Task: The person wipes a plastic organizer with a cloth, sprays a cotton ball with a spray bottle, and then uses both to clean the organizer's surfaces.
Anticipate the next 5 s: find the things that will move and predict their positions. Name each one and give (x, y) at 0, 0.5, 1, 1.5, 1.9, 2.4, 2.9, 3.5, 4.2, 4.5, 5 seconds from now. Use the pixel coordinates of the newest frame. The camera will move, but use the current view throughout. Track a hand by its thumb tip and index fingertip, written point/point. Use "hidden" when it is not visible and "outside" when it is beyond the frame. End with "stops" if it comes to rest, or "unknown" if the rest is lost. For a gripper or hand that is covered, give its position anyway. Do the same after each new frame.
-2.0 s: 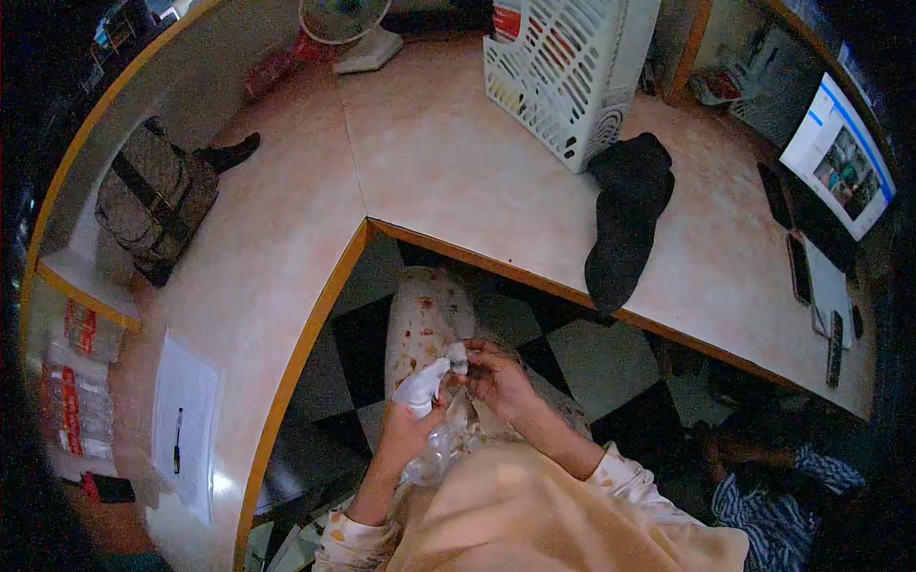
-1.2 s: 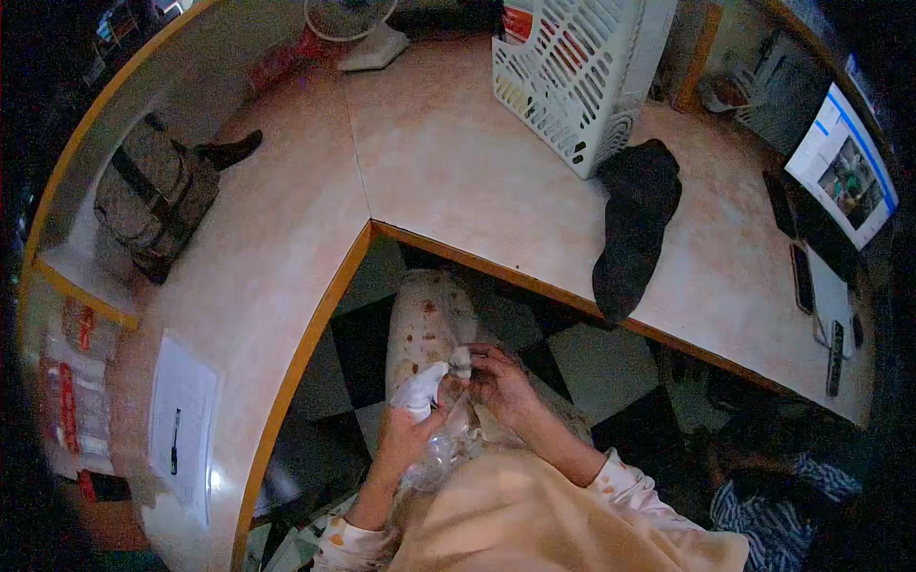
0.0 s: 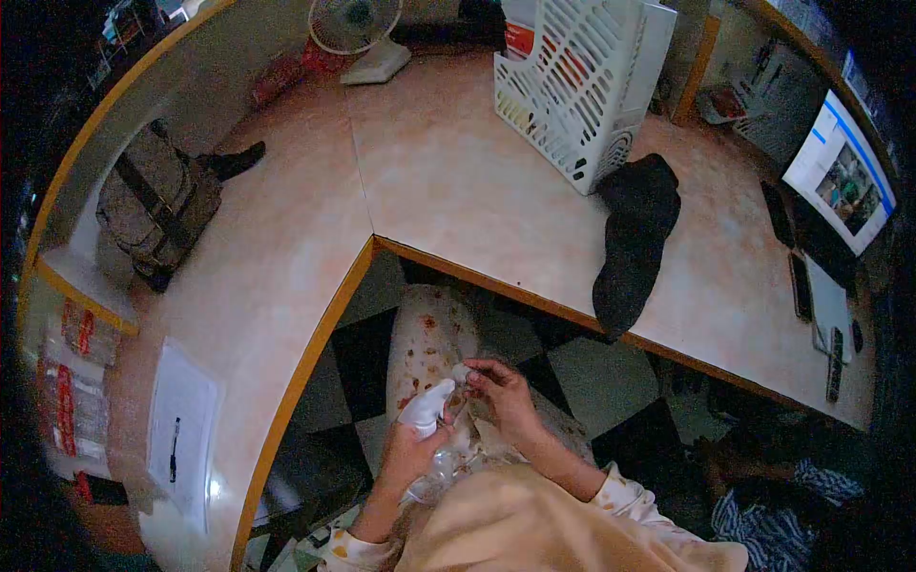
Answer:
clear spray bottle with white nozzle: (426, 446) (425, 448) (403, 449) (161, 322) (160, 321) (149, 308) (149, 276) stops
white cotton ball: (459, 373) (457, 377) (465, 374) (543, 358) (703, 129) (703, 9) (687, 15) (678, 15) (640, 39) (654, 16) (658, 16)
left hand: (452, 428)/(446, 402) (448, 428)/(439, 400) (420, 433)/(404, 399) (142, 301)/(128, 306) (145, 298)/(133, 300) (166, 292)/(137, 298) outside (621, 3)/outside (616, 5)/outside (620, 5)/outside (611, 4)/outside
right hand: (470, 377)/(465, 365) (467, 383)/(462, 371) (477, 375)/(468, 367) (551, 367)/(550, 344) (709, 147)/(709, 132) (696, 9)/(701, 1) (688, 30)/(698, 27) (682, 24)/(687, 16) (644, 78)/(646, 47) (663, 54)/(667, 24) (636, 47)/(635, 27)

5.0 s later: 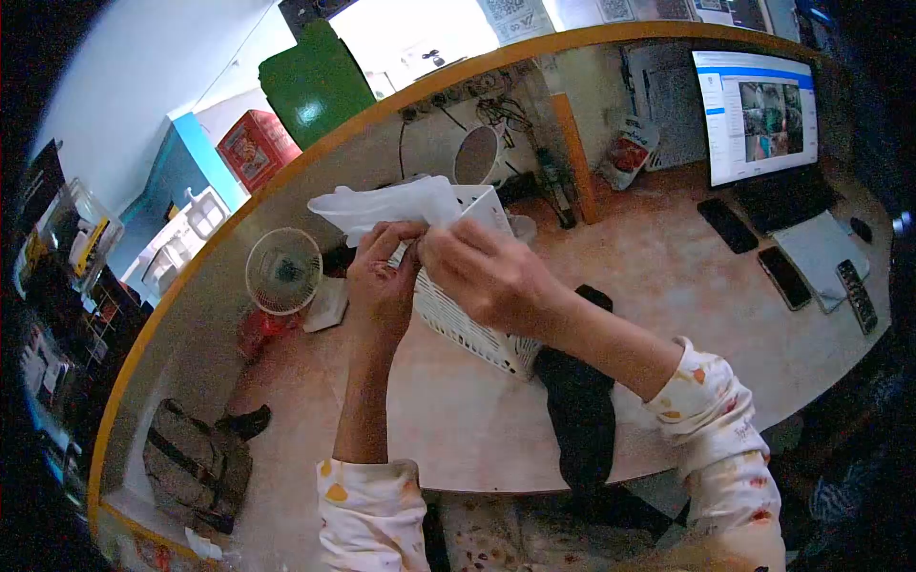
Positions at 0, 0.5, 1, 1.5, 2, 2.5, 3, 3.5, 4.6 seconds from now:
white cotton ball: (460, 235) (466, 227) (470, 246) (505, 266) (467, 283) (482, 315) (503, 334) (522, 359) (521, 275)
white plastic file organizer with papers: (465, 283) (466, 284) (466, 281) (470, 278) (468, 273) (473, 272) (490, 275) (497, 275) (481, 272)
left hand: (425, 242)/(419, 232) (430, 242)/(425, 231) (426, 243)/(426, 236) (434, 236)/(433, 234) (437, 235)/(433, 228) stops
right hand: (458, 287)/(445, 270) (491, 247)/(483, 234) (491, 261)/(481, 250) (525, 278)/(517, 271) (497, 321)/(479, 307) (508, 338)/(485, 328) (528, 357)/(508, 345) (545, 378)/(526, 368) (530, 281)/(529, 275)

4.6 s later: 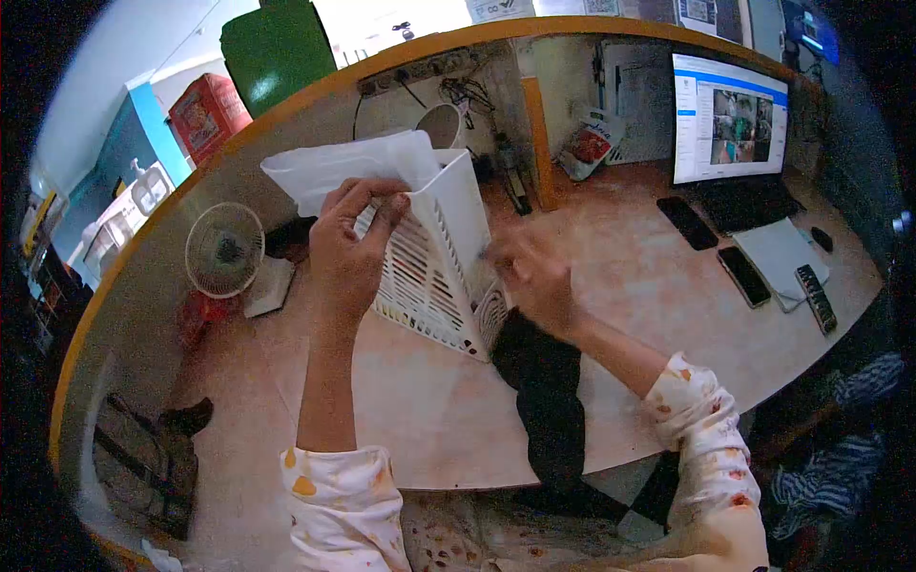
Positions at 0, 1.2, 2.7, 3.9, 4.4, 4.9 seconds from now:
white cotton ball: (487, 256) (465, 170) (608, 267) stops
white plastic file organizer with papers: (435, 255) (441, 259) (437, 293) (408, 290) (405, 295) (404, 283)
black cloth: (547, 392) (547, 392) (535, 373) (524, 334) (499, 344) (518, 366)
left hand: (402, 200)/(398, 194) (409, 205)/(398, 198) (388, 249)/(365, 241) (369, 227)/(364, 237) (378, 217)/(371, 224) (377, 215)/(371, 224)
right hand: (494, 263)/(494, 257) (473, 196)/(475, 180) (558, 296)/(570, 293) (436, 243)/(428, 204) (431, 306)/(402, 288) (453, 330)/(422, 319)

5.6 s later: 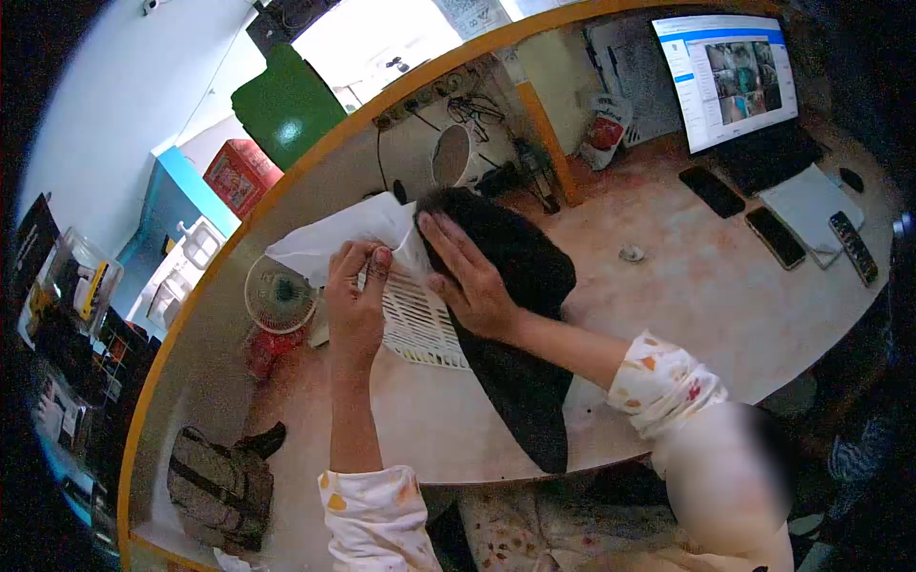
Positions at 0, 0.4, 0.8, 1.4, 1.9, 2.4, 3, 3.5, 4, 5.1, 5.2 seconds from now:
white plastic file organizer with papers: (418, 297) (419, 295) (423, 291) (428, 296) (393, 332) (387, 335) (393, 316) (409, 312) (406, 312) (409, 295) (385, 308)
black cloth: (515, 322) (529, 320) (543, 360) (543, 368) (493, 347) (483, 339) (495, 317) (519, 356) (527, 374) (490, 330) (490, 317)
left hand: (384, 252)/(385, 264) (380, 249)/(381, 257) (378, 250)/(379, 258) (405, 268)/(383, 268) (346, 313)/(347, 316) (340, 313)/(345, 312) (343, 315)/(350, 292) (339, 316)/(339, 299) (334, 346)/(348, 317) (341, 365)/(357, 332) (343, 366)/(363, 318)
right hand: (427, 281)/(426, 222) (424, 306)/(424, 233) (472, 345)/(464, 286) (470, 293)/(472, 256) (396, 370)/(380, 302) (396, 372)/(372, 313) (414, 314)/(397, 264) (448, 335)/(439, 290) (483, 428)/(471, 358) (413, 393)/(385, 302) (410, 339)/(397, 262)

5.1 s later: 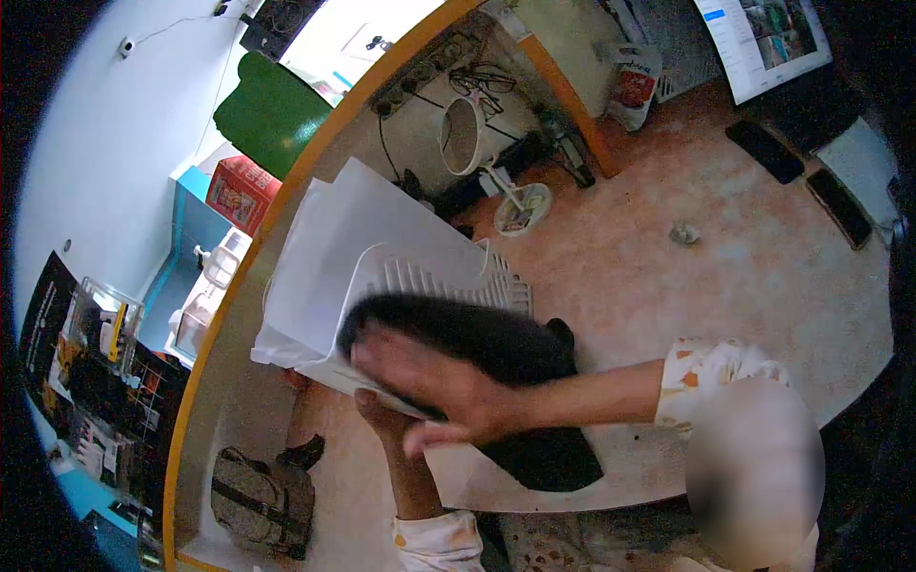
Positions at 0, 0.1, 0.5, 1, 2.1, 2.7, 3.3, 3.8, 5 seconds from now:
white plastic file organizer with papers: (422, 307) (390, 331) (421, 339) (419, 331) (414, 330) (419, 329) (421, 329) (415, 345) (413, 341)
black cloth: (501, 375) (502, 355) (554, 401) (550, 436) (543, 398) (586, 457) (568, 379) (571, 445) (531, 461)
left hand: (350, 397)/(371, 352) (344, 406)/(369, 343) (353, 388)/(373, 342) (355, 383)/(373, 335) (354, 378)/(375, 330) (366, 370)/(380, 333) (370, 374)/(382, 341) (384, 353)/(380, 331) (394, 363)/(379, 347)
right hand: (407, 456)/(362, 352) (399, 392)/(376, 294) (485, 383)/(496, 324) (468, 389)/(480, 328) (463, 307)/(467, 275) (512, 400)/(521, 366) (480, 290)/(490, 272) (484, 436)/(492, 363) (455, 400)/(470, 324)

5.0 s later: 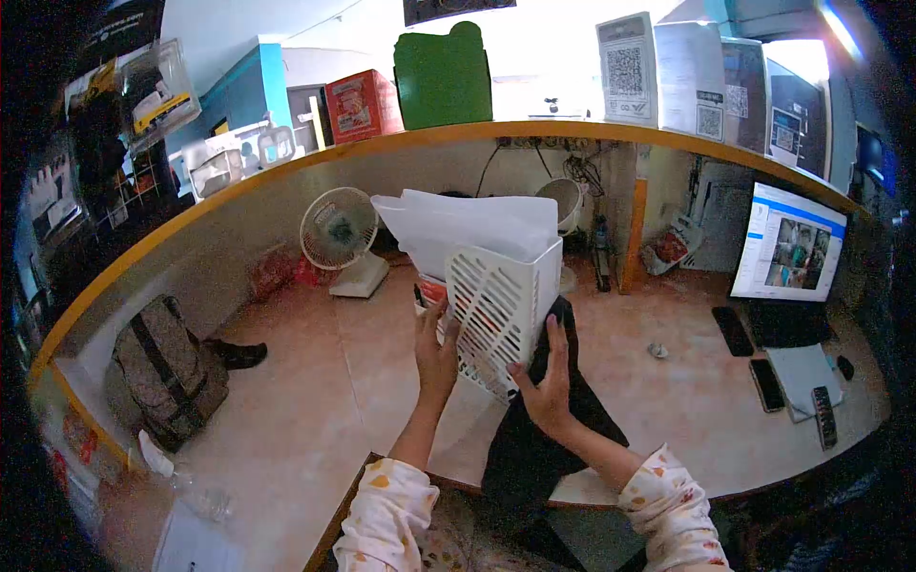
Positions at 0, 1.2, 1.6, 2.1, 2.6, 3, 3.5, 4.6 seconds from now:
white plastic file organizer with papers: (494, 312) (482, 320) (469, 315) (469, 310) (470, 313) (470, 308) (472, 301) (480, 312)
black cloth: (544, 429) (543, 383) (531, 338) (518, 351) (528, 335) (527, 332) (517, 342) (501, 380)
left hand: (454, 321)/(445, 303) (478, 317)/(475, 304) (454, 305)/(465, 295) (437, 302)/(458, 295) (444, 306)/(464, 298) (448, 303)/(463, 294) (468, 326)/(468, 309) (477, 336)/(466, 299)
right hand: (511, 365)/(554, 320) (506, 346)/(533, 300) (465, 299)/(479, 255) (468, 312)/(468, 278) (485, 291)/(490, 259) (481, 294)/(484, 262) (462, 321)/(454, 293) (505, 320)/(505, 308)

